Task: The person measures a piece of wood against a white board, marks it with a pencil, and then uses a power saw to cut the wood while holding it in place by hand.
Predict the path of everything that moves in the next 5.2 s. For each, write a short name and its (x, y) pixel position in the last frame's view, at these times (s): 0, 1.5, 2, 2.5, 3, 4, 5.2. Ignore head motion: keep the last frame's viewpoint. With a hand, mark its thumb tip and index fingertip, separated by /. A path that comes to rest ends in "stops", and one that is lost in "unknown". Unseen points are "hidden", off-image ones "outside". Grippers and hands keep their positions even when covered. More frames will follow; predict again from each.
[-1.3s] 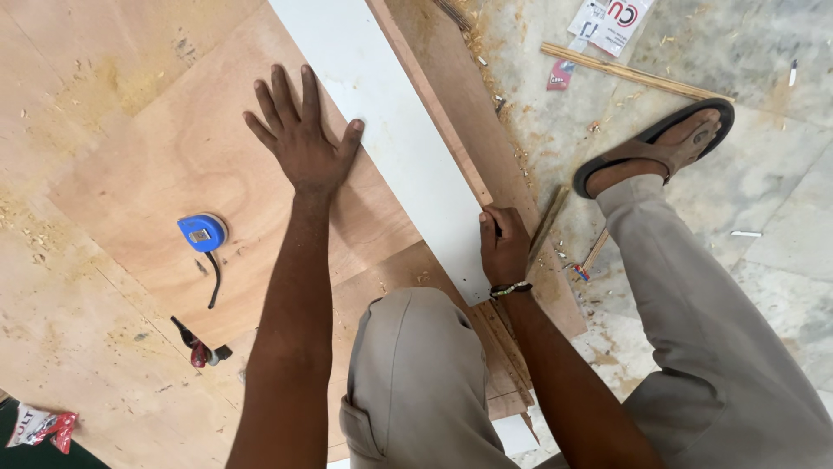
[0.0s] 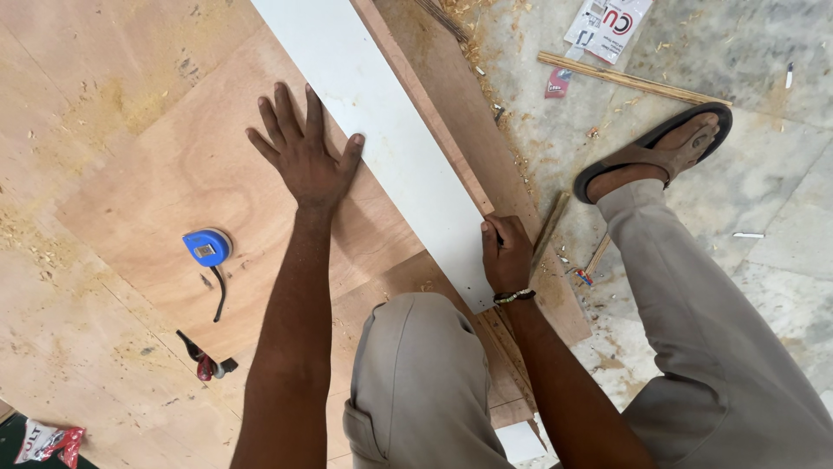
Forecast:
right hand: (486, 223)/(484, 218) (484, 224)/(492, 201) (480, 224)/(492, 205) (485, 220)/(485, 226) stops

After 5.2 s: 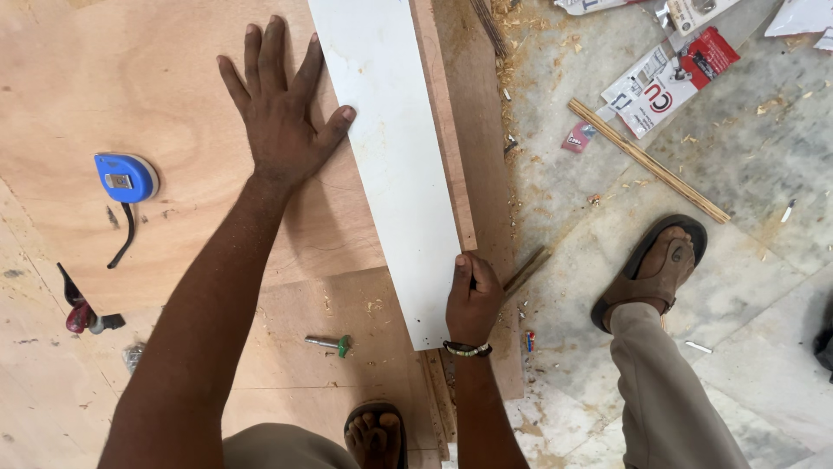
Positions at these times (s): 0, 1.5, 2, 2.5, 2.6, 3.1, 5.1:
green power saw with wooden base plate: hidden hidden hidden outside outside outside (554, 259)
left hand: (357, 106)/(315, 35) (350, 10)/outside (349, 15)/outside (351, 15)/outside (347, 12)/outside (348, 12)/outside unknown
right hand: (463, 255)/(457, 257) (464, 253)/(461, 254) (465, 258)/(463, 261) outside outside outside (594, 360)/(544, 325)

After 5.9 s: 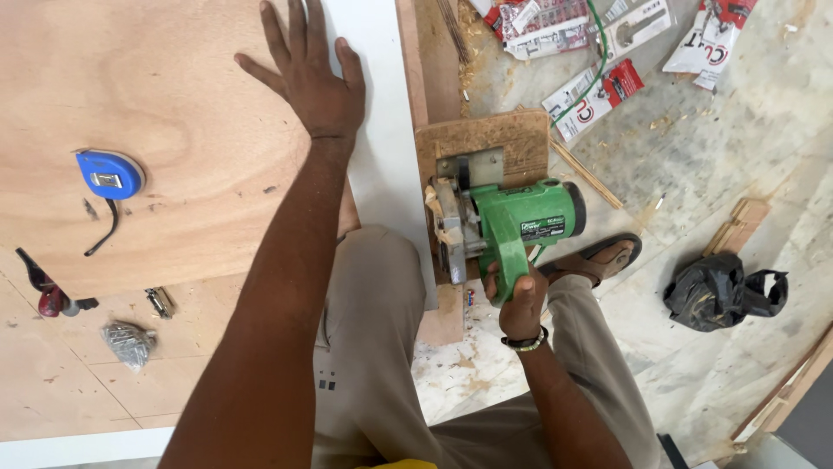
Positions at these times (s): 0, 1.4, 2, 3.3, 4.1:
green power saw with wooden base plate: (500, 215) (471, 53) (471, 35) outside outside
right hand: (534, 284)/(493, 268) (588, 86)/(514, 110) (596, 56)/(518, 84) outside/(527, 8) outside/(517, 32)

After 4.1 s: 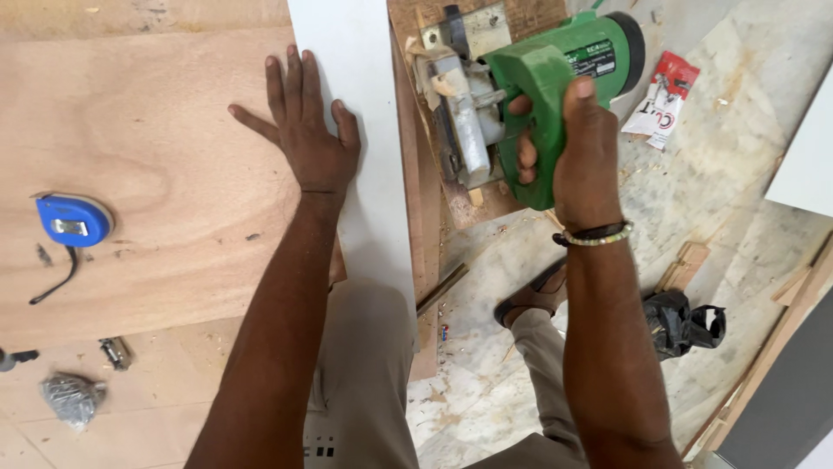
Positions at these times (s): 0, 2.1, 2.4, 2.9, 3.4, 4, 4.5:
green power saw with wooden base plate: (523, 89) (480, 313) (481, 276) (477, 173) (471, 78) (471, 39) (505, 45)
right hand: (598, 86)/(521, 115) (509, 383)/(475, 364) (516, 343)/(480, 326) (535, 220)/(490, 221) (569, 100)/(500, 127) (581, 57)/(511, 91) (627, 43)/(553, 60)

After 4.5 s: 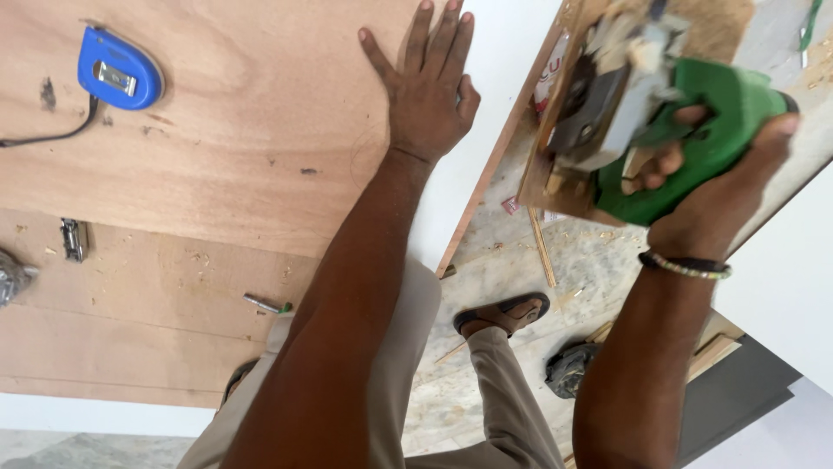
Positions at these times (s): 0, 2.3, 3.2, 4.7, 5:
green power saw with wooden base plate: (668, 102) (498, 299) (612, 106) (610, 122) (616, 114)
right hand: (794, 152)/(701, 133) (516, 372)/(476, 344) (698, 168)/(615, 167) (684, 178)/(602, 175) (692, 166)/(610, 157)

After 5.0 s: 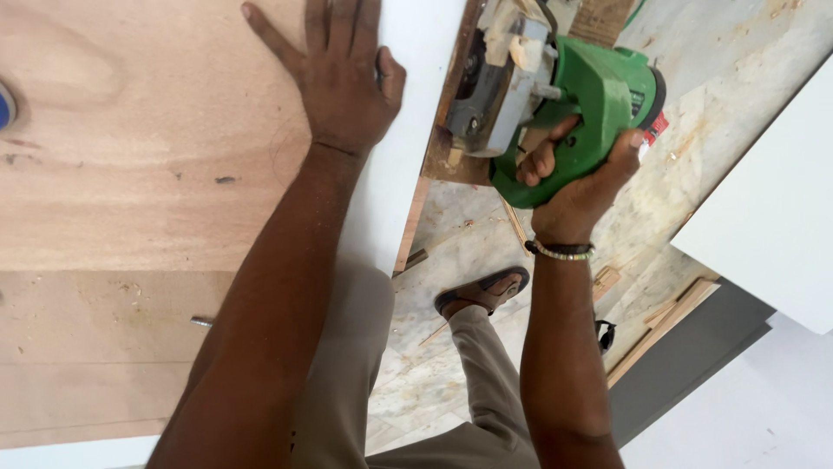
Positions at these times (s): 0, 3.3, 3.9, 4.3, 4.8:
green power saw with wooden base plate: (560, 86) (482, 258) (490, 248) (494, 237) (500, 229)
right hand: (645, 137)/(559, 135) (509, 335)/(460, 314) (518, 326)/(468, 303) (523, 312)/(470, 293) (528, 303)/(474, 285)

